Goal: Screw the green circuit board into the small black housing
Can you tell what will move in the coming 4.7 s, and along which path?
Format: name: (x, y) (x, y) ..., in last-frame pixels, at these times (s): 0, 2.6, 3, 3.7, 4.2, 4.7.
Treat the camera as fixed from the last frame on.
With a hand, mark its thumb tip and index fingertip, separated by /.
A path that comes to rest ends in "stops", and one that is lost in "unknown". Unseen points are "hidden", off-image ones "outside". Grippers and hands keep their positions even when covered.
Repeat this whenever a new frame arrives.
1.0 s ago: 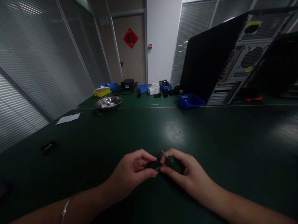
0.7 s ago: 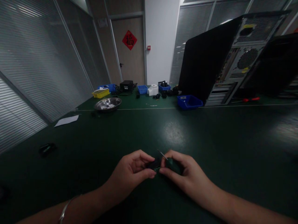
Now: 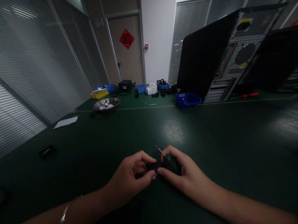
green-handled screwdriver: (169, 160) (167, 173) (170, 169) (169, 160) (171, 155) (171, 157)
small black housing with green circuit board: (154, 167) (154, 175) (155, 169) (156, 155) (98, 139) (60, 128)
right hand: (159, 170)/(160, 165) (160, 179)/(154, 170) (161, 174)/(156, 163) (162, 161)/(158, 157) (166, 157)/(160, 152) (166, 159)/(160, 155)

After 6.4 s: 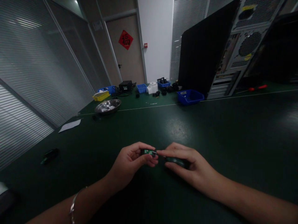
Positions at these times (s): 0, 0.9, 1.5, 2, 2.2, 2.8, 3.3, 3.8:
left hand: (154, 156)/(155, 151) (153, 156)/(155, 152) (149, 153)/(147, 140) (152, 160)/(150, 149) (152, 161)/(151, 151) (152, 155)/(154, 149) (149, 152)/(153, 152) (150, 155)/(152, 155)

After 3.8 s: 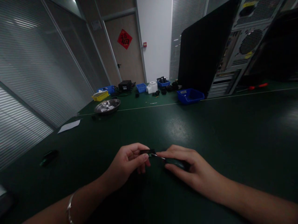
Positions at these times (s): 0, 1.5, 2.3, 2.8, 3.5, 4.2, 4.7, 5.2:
left hand: (150, 155)/(152, 155) (149, 154)/(150, 155) (150, 153)/(155, 147) (149, 151)/(156, 150) stops

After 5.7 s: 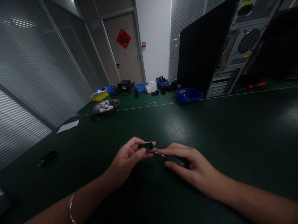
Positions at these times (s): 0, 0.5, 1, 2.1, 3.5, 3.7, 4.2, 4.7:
small black housing with green circuit board: (146, 146) (143, 141) (148, 149) (149, 150) (142, 146) (140, 143) (140, 142) (145, 146)
left hand: (146, 149)/(147, 146) (144, 145)/(149, 141) (150, 153)/(156, 151) (149, 152)/(154, 146) (143, 143)/(147, 144) (141, 142)/(141, 138) (142, 140)/(144, 141) (145, 145)/(152, 144)

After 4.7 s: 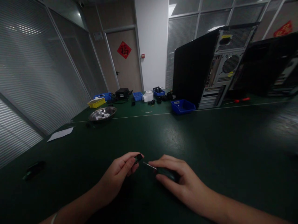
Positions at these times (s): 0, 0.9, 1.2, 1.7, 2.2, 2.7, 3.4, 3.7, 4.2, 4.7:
small black housing with green circuit board: (138, 158) (140, 163) (139, 166) (140, 168) (142, 167) (138, 163) (141, 164) (140, 167) stops
left hand: (138, 158)/(145, 157) (140, 163)/(147, 160) (139, 165)/(146, 165) (139, 167)/(145, 166) (140, 165)/(146, 165) (139, 163)/(142, 162) (139, 168)/(150, 159) (141, 169)/(149, 164) stops
right hand: (158, 176)/(147, 164) (157, 176)/(146, 165) (157, 179)/(145, 169) (156, 179)/(145, 171) (157, 180)/(146, 171) (157, 175)/(146, 166) (157, 175)/(147, 164) (156, 177)/(145, 166) (157, 178)/(145, 167) (157, 179)/(145, 169)

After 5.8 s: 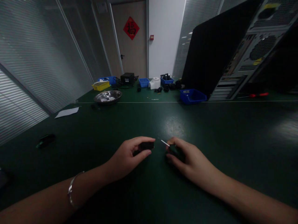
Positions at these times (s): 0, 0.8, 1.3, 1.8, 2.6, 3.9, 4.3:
green-handled screwdriver: (174, 150) (173, 156) (171, 174) (162, 187) (158, 189) (178, 158) (173, 154)
small black housing with green circuit board: (147, 146) (147, 147) (151, 164) (155, 167) (152, 168) (84, 115) (135, 131)
left hand: (151, 153)/(156, 141) (153, 152)/(156, 142) (161, 175)/(167, 161) (159, 174)/(167, 160) (161, 175)/(169, 161) (85, 114)/(84, 112) (136, 131)/(137, 124)
right hand: (171, 155)/(167, 151) (174, 161)/(167, 159) (172, 173)/(162, 173) (174, 190)/(157, 183) (179, 201)/(154, 182) (171, 161)/(163, 157) (169, 159)/(161, 148)

